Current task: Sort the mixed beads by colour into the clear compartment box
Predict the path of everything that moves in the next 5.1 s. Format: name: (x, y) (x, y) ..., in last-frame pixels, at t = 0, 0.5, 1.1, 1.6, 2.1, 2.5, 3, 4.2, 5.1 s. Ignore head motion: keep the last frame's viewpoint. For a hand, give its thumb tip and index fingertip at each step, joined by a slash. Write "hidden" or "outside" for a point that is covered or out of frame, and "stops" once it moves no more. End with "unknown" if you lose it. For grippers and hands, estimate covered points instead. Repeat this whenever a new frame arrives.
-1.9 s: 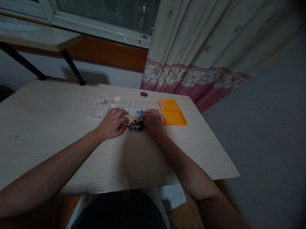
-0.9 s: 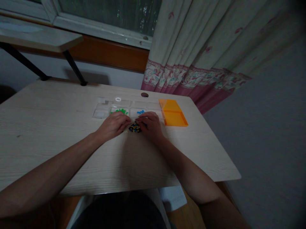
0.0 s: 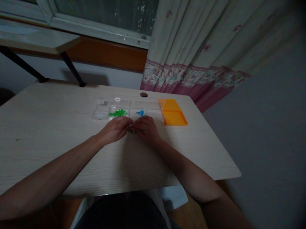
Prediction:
small blue bead: hidden hidden (137, 122) (145, 113) hidden hidden hidden hidden hidden
small blue bead: hidden hidden hidden hidden hidden hidden hidden (131, 124) (145, 111)
left hand: (130, 126)/(132, 125) (129, 126)/(133, 124) (128, 123)/(133, 120) (127, 122)/(132, 120) (129, 129)/(132, 126) (131, 133)/(131, 129) (131, 133)/(131, 130) (130, 121)/(128, 124) (127, 117)/(129, 121)
right hand: (133, 128)/(131, 128) (134, 127)/(131, 127) (138, 123)/(135, 122) (147, 114)/(145, 113) (144, 116)/(142, 115) (143, 117)/(141, 115) (143, 117)/(140, 117) (131, 126)/(131, 124) (147, 113)/(145, 112)

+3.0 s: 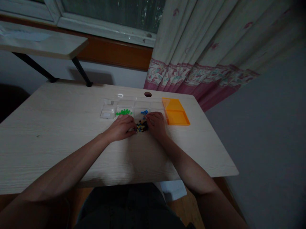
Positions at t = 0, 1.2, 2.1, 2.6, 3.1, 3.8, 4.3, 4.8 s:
small blue bead: hidden (136, 124) (149, 112) hidden hidden hidden hidden hidden
left hand: (136, 132)/(135, 129) (135, 121)/(133, 124) (132, 118)/(133, 121) (134, 121)/(134, 123) (139, 134)/(140, 128) (139, 128)/(137, 127) (138, 124)/(135, 125) (137, 122)/(135, 125)
right hand: (146, 118)/(144, 117) (136, 126)/(136, 124) (150, 113)/(149, 112) (149, 114)/(148, 112) (148, 115)/(146, 114) (147, 118)/(145, 116) (139, 127)/(139, 125) (143, 122)/(142, 122)

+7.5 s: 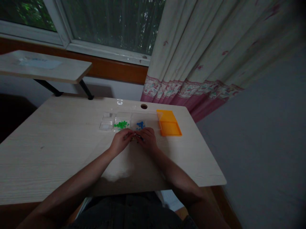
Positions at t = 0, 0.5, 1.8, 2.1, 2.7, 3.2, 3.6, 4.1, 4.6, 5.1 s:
right hand: (136, 136)/(135, 133) (136, 137)/(134, 135) (145, 126)/(143, 125) (145, 126)/(144, 125) (145, 127)/(143, 126) (145, 127)/(144, 126) (145, 127)/(143, 126) (144, 127)/(143, 126) (137, 134)/(136, 131) (135, 136)/(134, 135)

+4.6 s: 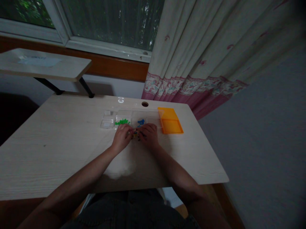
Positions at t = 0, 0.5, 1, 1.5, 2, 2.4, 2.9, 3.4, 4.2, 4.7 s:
small blue bead: hidden (135, 132) (141, 127) hidden hidden hidden hidden hidden hidden hidden
small blue bead: hidden hidden hidden hidden hidden hidden hidden hidden (136, 133) (146, 125)
right hand: (139, 132)/(137, 129) (136, 134)/(135, 133) (143, 128)/(141, 128) (146, 124)/(145, 123) (146, 125)/(145, 124) (146, 125)/(145, 124) (146, 125)/(144, 124) (146, 125)/(144, 124) (136, 135)/(134, 134) (146, 125)/(144, 125)

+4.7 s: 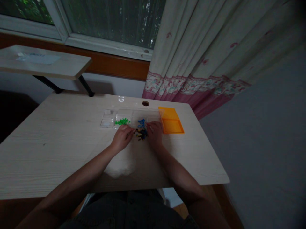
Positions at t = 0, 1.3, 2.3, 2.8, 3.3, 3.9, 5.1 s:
small blue bead: hidden hidden hidden (134, 133) (149, 122) hidden hidden
left hand: (134, 131)/(135, 132) (136, 138)/(134, 135) (133, 131)/(134, 129) (132, 131)/(134, 129) (130, 129)/(132, 127) (131, 131)/(133, 129) (132, 134)/(133, 133)
right hand: (147, 125)/(145, 124) (146, 125)/(144, 124) (135, 136)/(134, 133) (135, 136)/(133, 136) (150, 124)/(149, 123) (147, 124)/(146, 123) (147, 124)/(145, 125)

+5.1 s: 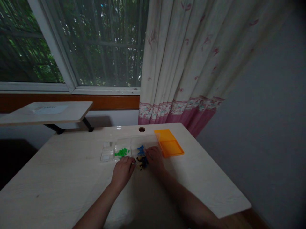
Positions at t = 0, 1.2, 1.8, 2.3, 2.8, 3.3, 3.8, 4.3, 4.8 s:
right hand: (146, 151)/(144, 152) (142, 157)/(140, 155) (138, 162)/(136, 160) (138, 162)/(135, 160) (138, 162)/(135, 160) (139, 161)/(136, 159) (143, 156)/(140, 155) (142, 157)/(140, 156) (137, 163)/(136, 161)

